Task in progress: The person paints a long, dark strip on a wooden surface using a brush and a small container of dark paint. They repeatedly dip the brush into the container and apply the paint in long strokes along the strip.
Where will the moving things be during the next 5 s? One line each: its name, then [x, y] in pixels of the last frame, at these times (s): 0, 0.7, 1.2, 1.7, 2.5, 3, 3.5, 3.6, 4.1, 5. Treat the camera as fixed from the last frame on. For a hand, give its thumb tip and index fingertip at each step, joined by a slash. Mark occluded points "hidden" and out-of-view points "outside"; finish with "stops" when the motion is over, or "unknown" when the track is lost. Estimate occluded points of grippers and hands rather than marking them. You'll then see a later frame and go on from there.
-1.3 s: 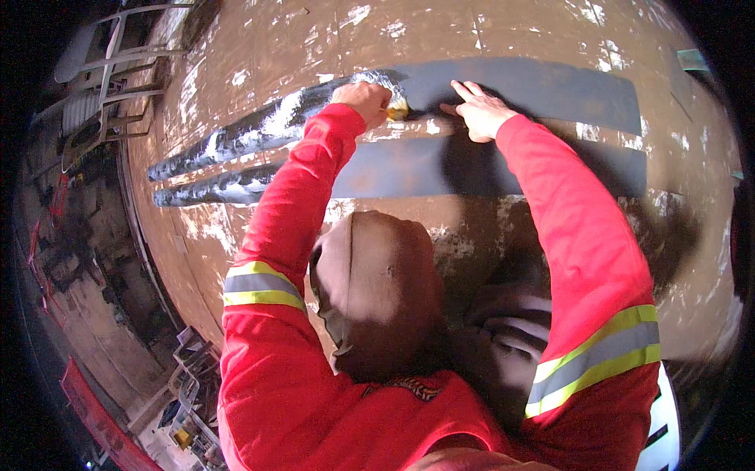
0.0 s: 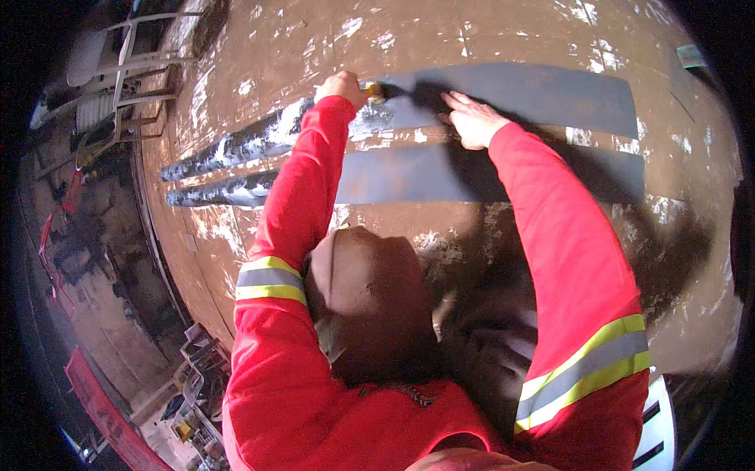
yellow-handled paintbrush: [367, 91] [390, 78] [238, 261] [274, 238] [281, 236] [287, 234] [276, 254] [274, 256] [253, 265] [283, 250]
left hand: [371, 90]/[355, 88] [365, 86]/[355, 83] [232, 270]/[229, 266] [271, 243]/[269, 240] [276, 241]/[276, 237] [284, 238]/[282, 236] [276, 268]/[274, 267] [274, 270]/[272, 269] [252, 282]/[252, 279] [285, 271]/[291, 268]
right hand: [467, 131]/[452, 118] [468, 132]/[452, 118] [358, 204]/[339, 185] [310, 238]/[298, 214] [310, 234]/[295, 218] [313, 233]/[297, 217] [311, 234]/[298, 216] [312, 232]/[298, 216] [306, 237]/[296, 216] [313, 223]/[298, 215]

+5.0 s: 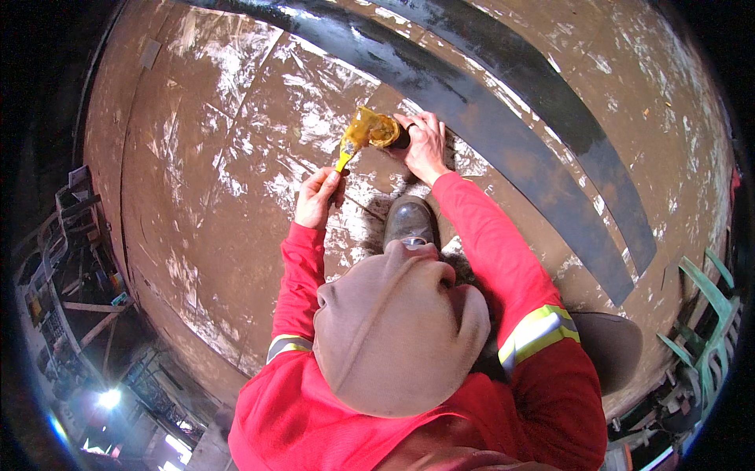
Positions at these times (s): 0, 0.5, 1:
yellow-handled paintbrush: [352, 144] [340, 134] [449, 118]
left hand: [334, 173]/[344, 175] [322, 169]/[327, 163] [435, 143]/[426, 139]
right hand: [407, 139]/[398, 117] [385, 147]/[397, 115] [499, 189]/[511, 164]

